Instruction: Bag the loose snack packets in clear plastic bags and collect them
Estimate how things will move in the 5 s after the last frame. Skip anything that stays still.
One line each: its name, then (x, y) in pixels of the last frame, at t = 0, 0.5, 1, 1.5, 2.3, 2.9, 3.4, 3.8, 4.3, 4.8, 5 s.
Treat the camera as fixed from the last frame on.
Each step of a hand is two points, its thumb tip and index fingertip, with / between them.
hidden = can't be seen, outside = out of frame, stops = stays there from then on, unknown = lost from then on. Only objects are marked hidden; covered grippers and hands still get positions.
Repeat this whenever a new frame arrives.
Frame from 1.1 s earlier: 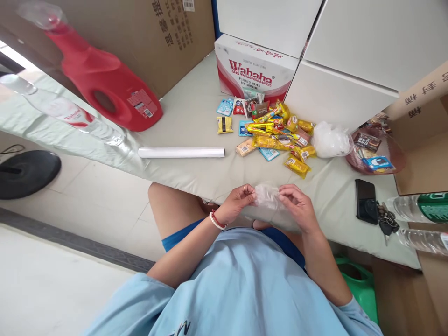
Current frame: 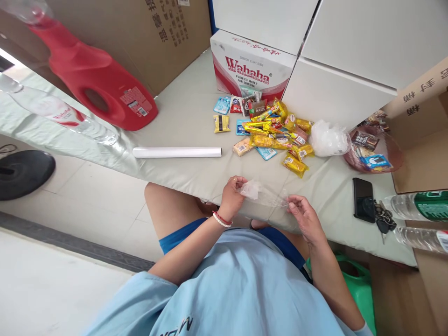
clear plastic bag: (263, 194) (265, 190) (259, 196) (259, 192) (267, 186) (265, 189) (271, 187) (271, 188) (263, 189) stops
left hand: (253, 189)/(247, 184) (238, 183)/(233, 185) (244, 184)/(240, 188) (242, 201)/(236, 180) (233, 171)/(231, 178) (234, 181)/(248, 175) (241, 184)/(250, 182) (236, 184)/(240, 178) (232, 184)/(241, 178) (252, 177)/(251, 167) (254, 185)/(255, 170)
right hand: (291, 203)/(290, 199) (293, 189)/(293, 191) (273, 198)/(275, 193) (281, 185)/(282, 189) (302, 185)/(303, 189) (292, 182)/(290, 183) (247, 218)/(240, 209) (252, 210)/(244, 209) (233, 213)/(226, 196) (231, 246)/(222, 242) (255, 190)/(247, 183)

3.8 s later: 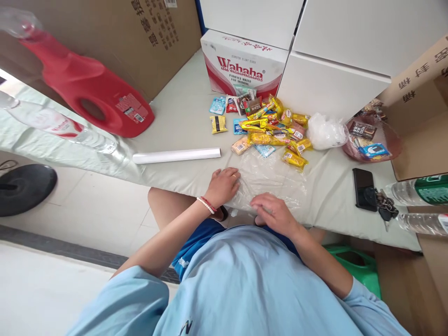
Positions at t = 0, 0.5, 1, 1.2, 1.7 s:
clear plastic bag: (272, 184) (264, 186) (263, 189) (262, 187) (258, 188)
left hand: (237, 183)/(240, 176) (233, 183)/(241, 177) (252, 174)/(250, 165) (255, 183)/(254, 168) (241, 183)/(236, 166)
right hand: (254, 207)/(246, 207) (236, 212)/(228, 195) (236, 244)/(227, 240) (256, 187)/(247, 181) (286, 179)/(287, 171)

